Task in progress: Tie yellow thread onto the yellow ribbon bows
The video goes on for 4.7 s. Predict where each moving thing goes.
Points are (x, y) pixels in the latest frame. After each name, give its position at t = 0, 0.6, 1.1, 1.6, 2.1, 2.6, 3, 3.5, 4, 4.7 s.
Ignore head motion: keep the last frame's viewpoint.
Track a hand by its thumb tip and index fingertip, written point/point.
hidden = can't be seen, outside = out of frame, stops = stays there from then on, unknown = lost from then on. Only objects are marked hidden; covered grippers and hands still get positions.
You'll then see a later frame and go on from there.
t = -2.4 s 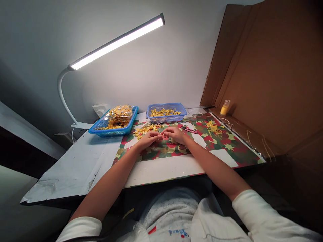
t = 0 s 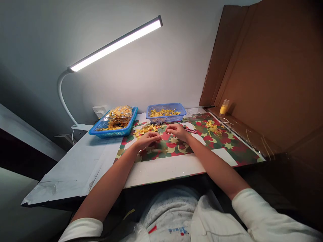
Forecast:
red thread snips: (190, 130) (190, 130) (190, 130) (187, 128) (186, 127) (181, 124) (168, 132) stops
left hand: (162, 137)/(158, 143) (162, 141)/(159, 145) (163, 139)/(163, 144) (164, 141)/(163, 144) (165, 140)/(161, 144) (164, 139)/(162, 143) (162, 133)/(162, 137) (164, 134)/(162, 138) stops
right hand: (167, 131)/(166, 133) (163, 135)/(164, 136) (163, 135)/(162, 138) (177, 131)/(179, 127) (183, 131)/(187, 129) (178, 127)/(182, 130) (167, 131)/(169, 135) stops

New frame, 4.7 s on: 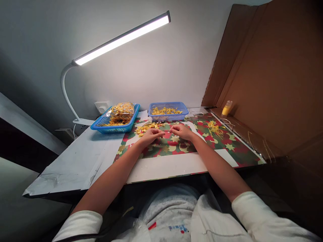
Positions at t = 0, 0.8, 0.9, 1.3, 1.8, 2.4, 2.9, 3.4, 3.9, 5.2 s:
red thread snips: (170, 130) (170, 124) (163, 127) (167, 130) (194, 123) (179, 132) (188, 124) (192, 128) stops
yellow ribbon bow: (164, 132) (155, 122) (153, 123) (145, 122) (145, 122) (145, 123) (147, 123) (152, 123) (161, 129) (169, 137)
yellow thread: hidden hidden hidden hidden hidden hidden hidden hidden (164, 129) (171, 133)
left hand: (166, 133)/(163, 137) (153, 123)/(153, 125) (149, 121)/(149, 123) (140, 116)/(139, 117) (141, 116)/(140, 118) (142, 118)/(141, 118) (144, 118)/(144, 119) (154, 123)/(153, 124) (165, 131)/(164, 132) (171, 141)/(171, 142)
right hand: (169, 131)/(172, 134) (170, 123)/(170, 128) (163, 126)/(162, 133) (168, 127)/(163, 132) (191, 115)/(182, 121) (179, 129)/(180, 136) (187, 123)/(188, 126) (164, 129)/(161, 139) (166, 127)/(163, 126) (171, 121)/(171, 123)

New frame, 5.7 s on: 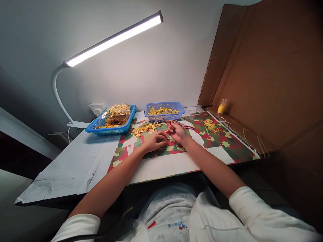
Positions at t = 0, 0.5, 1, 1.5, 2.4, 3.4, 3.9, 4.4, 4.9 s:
yellow ribbon bow: (167, 138) (166, 138) (166, 140) (166, 138) (167, 136) (167, 138) (168, 139) (141, 130) (142, 132)
left hand: (169, 142)/(167, 145) (167, 142)/(166, 145) (166, 144)/(165, 148) (168, 140)/(167, 142) (168, 137)/(170, 140) (168, 138)/(170, 141) (168, 139)/(170, 143) (140, 132)/(140, 132) (141, 134)/(141, 133)

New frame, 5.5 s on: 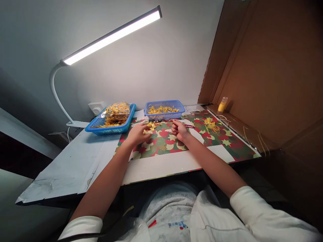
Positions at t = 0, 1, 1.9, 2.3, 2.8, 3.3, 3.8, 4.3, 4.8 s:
yellow ribbon bow: (149, 131) (161, 121) (157, 112) hidden hidden hidden hidden hidden hidden
yellow ribbon bow: hidden hidden hidden (142, 129) (157, 127) (160, 132) stops
left hand: (151, 135)/(151, 132) (165, 122)/(163, 124) (160, 113)/(160, 112) (140, 135)/(139, 137) (159, 131)/(151, 128) (162, 135)/(158, 131) (159, 134)/(158, 128) stops
right hand: (171, 118)/(171, 121) (171, 119)/(171, 122) (171, 121)/(171, 124) (170, 121)/(170, 124) (165, 123)/(165, 126) (160, 132)/(163, 135) (162, 132)/(160, 133) (164, 135)/(160, 137) (164, 135)/(162, 137)

